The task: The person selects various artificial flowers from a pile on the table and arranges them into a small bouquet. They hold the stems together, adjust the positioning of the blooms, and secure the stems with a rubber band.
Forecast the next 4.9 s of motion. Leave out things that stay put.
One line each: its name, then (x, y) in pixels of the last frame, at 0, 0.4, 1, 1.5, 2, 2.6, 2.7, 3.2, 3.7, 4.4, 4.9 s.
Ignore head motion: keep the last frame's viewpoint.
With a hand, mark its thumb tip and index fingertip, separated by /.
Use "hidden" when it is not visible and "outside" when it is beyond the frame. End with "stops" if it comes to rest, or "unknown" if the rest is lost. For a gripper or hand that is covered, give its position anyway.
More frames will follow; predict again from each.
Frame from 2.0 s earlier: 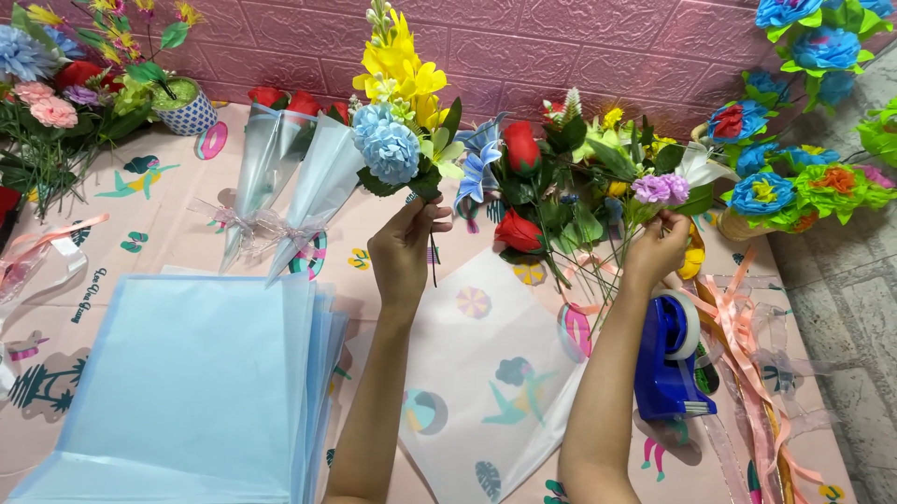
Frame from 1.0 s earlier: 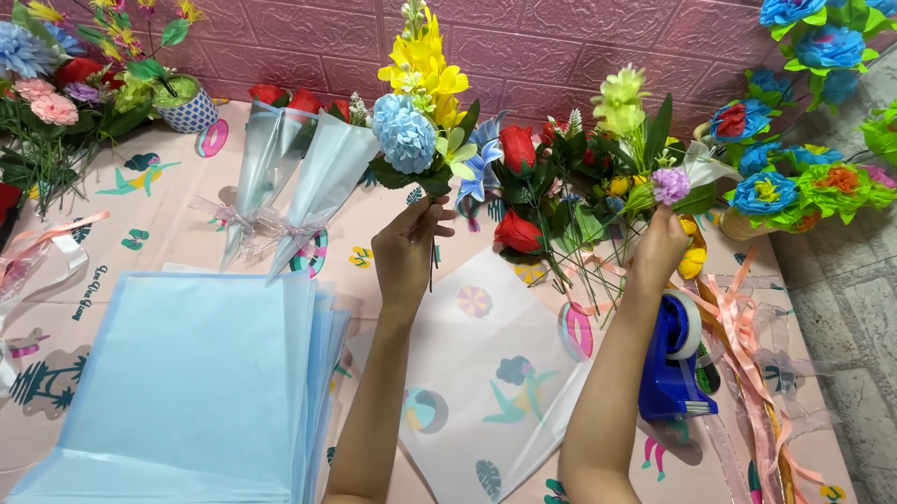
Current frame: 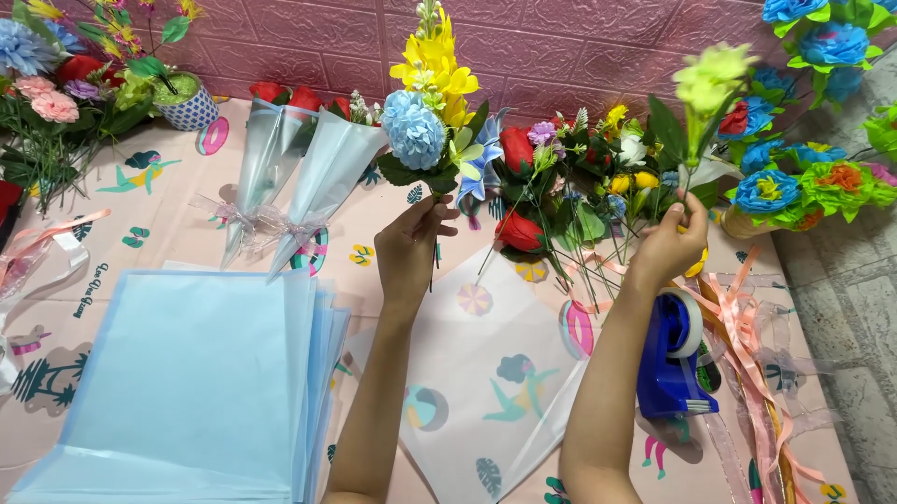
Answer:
yellow and blue flower bouquet: (429, 119) (383, 133) (414, 139) (422, 144) (430, 143) (426, 147) (438, 153) (428, 144) (393, 136) (404, 135) (448, 141)
light green flower stem: (705, 101) (630, 68) (489, 96) (472, 106) (481, 113) (464, 99) (482, 106) (471, 108) (434, 95) (448, 91) (493, 104)
small purple flower stem: (542, 134) (542, 134) (542, 134) (542, 134) (542, 134) (542, 134) (542, 134) (542, 134) (542, 134) (540, 133) (625, 123)
left hand: (443, 209)/(445, 198) (428, 205)/(427, 197) (438, 208)/(433, 197) (435, 216)/(435, 205) (436, 217)/(435, 205) (433, 221)/(438, 214) (434, 222)/(438, 218) (429, 214)/(431, 228) (420, 204)/(419, 200) (427, 204)/(426, 200) (460, 217)/(450, 208)
right hand: (680, 209)/(682, 189) (556, 184)/(554, 172) (448, 217)/(453, 201) (441, 224)/(445, 210) (439, 230)/(445, 217) (440, 228)/(444, 219) (441, 229)/(444, 220) (440, 224)/(436, 221) (507, 230)/(510, 222) (536, 218)/(549, 214) (638, 212)/(637, 210)

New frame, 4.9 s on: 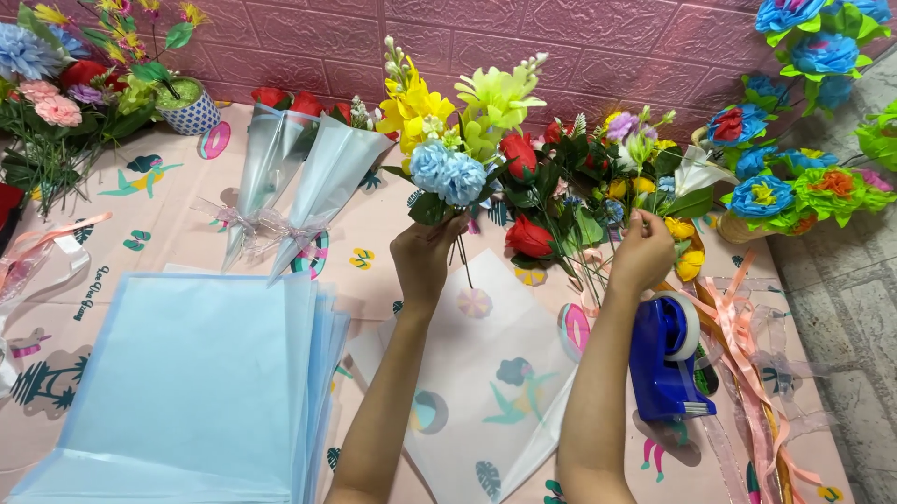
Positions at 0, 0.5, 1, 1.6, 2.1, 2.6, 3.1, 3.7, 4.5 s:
yellow and blue flower bouquet: (451, 144) (452, 166) (428, 155) (427, 153) (426, 151) (425, 149) (420, 149) (421, 147) (396, 208)
light green flower stem: (495, 108) (472, 127) (444, 111) (443, 106) (446, 103) (444, 102) (440, 101) (445, 102) (388, 169)
small purple flower stem: (624, 127) (628, 161) stops
red rose stem: (519, 154) (519, 154) (519, 154) (519, 154) (547, 130) (576, 123) (624, 118) (618, 142) (618, 142)
red rose stem: (528, 237) (528, 237) (528, 237) (531, 232) (552, 203) (569, 183) (570, 168) (565, 191) (565, 191)
left hand: (462, 218)/(453, 209) (479, 227)/(471, 223) (463, 218)/(457, 217) (461, 216)/(456, 216) (464, 216)/(459, 214) (464, 217)/(458, 214) (463, 216)/(458, 214) (472, 225)/(468, 220) (485, 254)/(478, 252)
right hand: (637, 214)/(635, 212) (578, 265)/(580, 254) (577, 262)/(582, 256) (554, 267)/(565, 255) (565, 236)/(578, 244) (581, 224)/(595, 231) (574, 214)/(602, 211) (540, 220)/(537, 216) (491, 276)/(481, 279)

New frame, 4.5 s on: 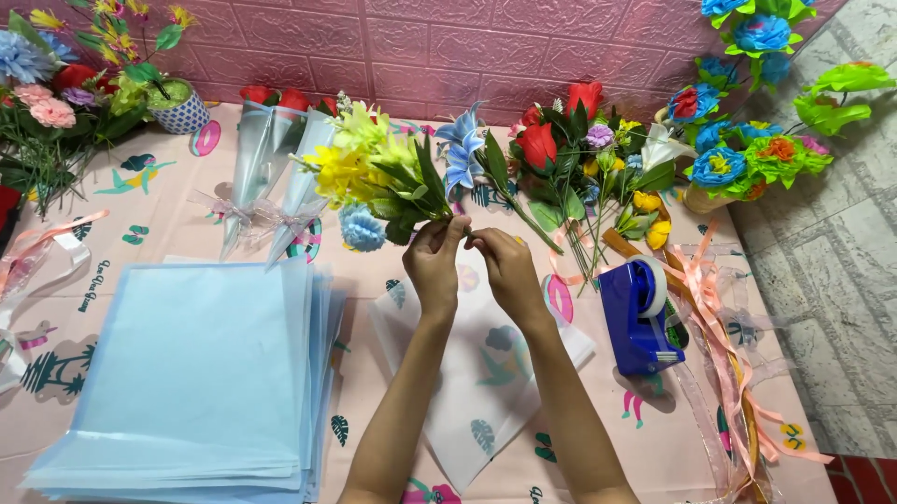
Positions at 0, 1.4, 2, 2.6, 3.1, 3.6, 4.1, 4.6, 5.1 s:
yellow and blue flower bouquet: (381, 179) (361, 158) (365, 157) (377, 155) (439, 216) (415, 175) (518, 188) (551, 184) (565, 182)
light green flower stem: (373, 143) (361, 116) (370, 111) (387, 113) (447, 177) (416, 131) (554, 156) (593, 161) (604, 170)
blue lily stem: (461, 150) (446, 127) (640, 131) stops
left hand: (466, 218)/(459, 218) (441, 213)/(440, 209) (447, 216)/(444, 210) (450, 218)/(445, 214) (492, 236)/(481, 242) (476, 227)/(468, 227) (521, 250)/(514, 253) (530, 263)/(539, 261) (540, 269)/(542, 266)
right hand: (472, 238)/(464, 243) (525, 218)/(528, 215) (579, 229)/(585, 224) (581, 211)/(592, 195) (491, 230)/(479, 236) (479, 242)/(477, 235) (516, 217)/(527, 216) (565, 211)/(571, 208) (577, 203)/(586, 203)

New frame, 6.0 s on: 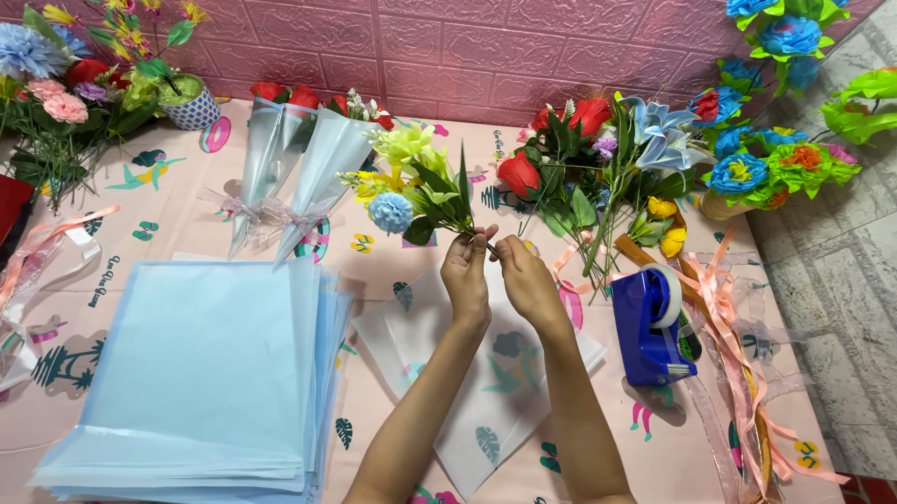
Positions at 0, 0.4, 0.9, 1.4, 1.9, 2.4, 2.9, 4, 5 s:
yellow and blue flower bouquet: (416, 185) (435, 165) (435, 162) (440, 184) (477, 293) (448, 263) (431, 213) (410, 242) (386, 253)
light green flower stem: (409, 150) (435, 123) (450, 118) (403, 150) (445, 261) (415, 234) hidden hidden hidden
left hand: (481, 233)/(482, 228) (481, 234)/(490, 233) (478, 231)/(487, 238) (493, 242)/(495, 232) (507, 248)/(500, 237) (510, 233)/(507, 232) (515, 248)/(504, 237) (512, 255)/(513, 252) (494, 250)/(494, 247)
right hand: (502, 240)/(493, 259) (490, 248)/(496, 274) (488, 251)/(482, 268) (498, 252)/(492, 265) (515, 262)/(507, 263) (517, 252)/(508, 254) (528, 234)/(525, 231) (520, 259)/(514, 256) (502, 245)/(501, 245)

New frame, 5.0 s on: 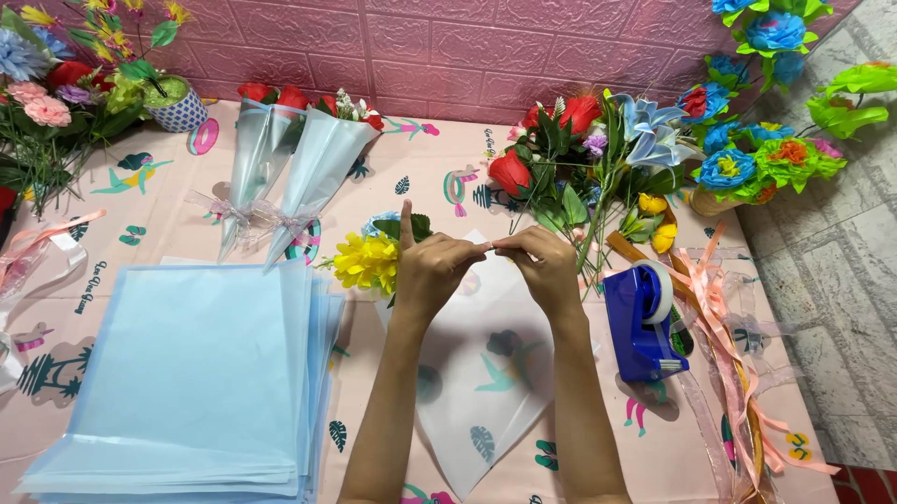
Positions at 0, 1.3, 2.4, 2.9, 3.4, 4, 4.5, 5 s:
yellow and blue flower bouquet: (378, 255) (382, 248) (381, 243) (373, 245) (374, 247) (375, 248) (395, 271) (389, 277)
left hand: (487, 250)/(487, 247) (488, 262)/(488, 262) (482, 259)/(483, 260) (476, 257)/(479, 257) (477, 258)/(480, 259) (487, 256)/(485, 261) (528, 292)/(524, 291) (524, 301)/(523, 302)
right hand: (495, 245)/(494, 245) (625, 275)/(623, 264) (667, 350)/(665, 347) (682, 350)/(683, 357) (677, 376)/(678, 383) (720, 371)/(726, 375) (606, 293)/(616, 288) (562, 251)/(562, 252)

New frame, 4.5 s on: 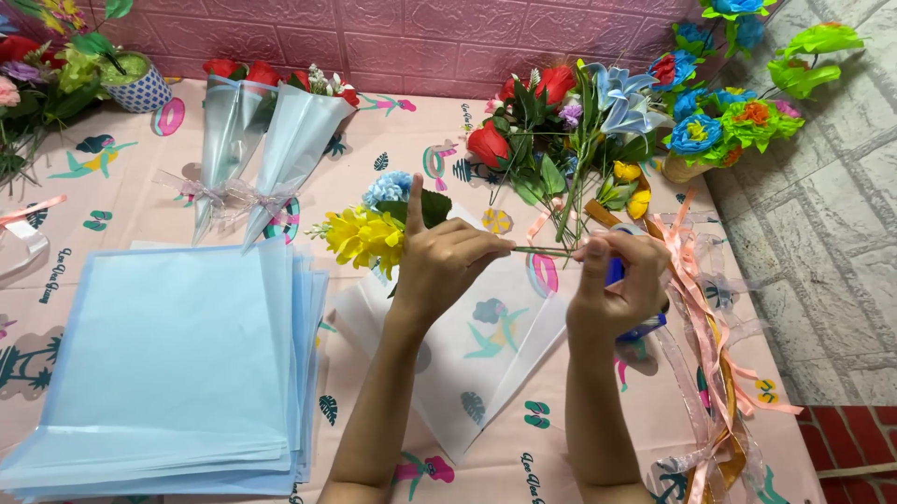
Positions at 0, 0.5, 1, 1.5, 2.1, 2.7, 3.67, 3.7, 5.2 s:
yellow and blue flower bouquet: (378, 230) (372, 237) (383, 255) (393, 249) (392, 243) (373, 238) (357, 245) (357, 245) (363, 257)
light green flower stem: hidden hidden hidden hidden hidden (366, 277) (355, 292) (355, 292) (364, 296)
left hand: (512, 246)/(508, 246) (508, 255)/(508, 256) (511, 254)/(507, 249) (514, 251)/(513, 237) (513, 247)/(503, 251) (489, 242)/(484, 243) (474, 241)/(470, 240) (474, 240)/(469, 239) (479, 249)/(475, 251)
right hand: (588, 238)/(598, 234) (544, 203)/(544, 204) (543, 198)/(545, 197) (556, 188)/(555, 190) (538, 200)/(538, 202) (513, 197)/(517, 200) (489, 226)/(493, 204) (483, 233)/(486, 207) (492, 228)/(500, 191)

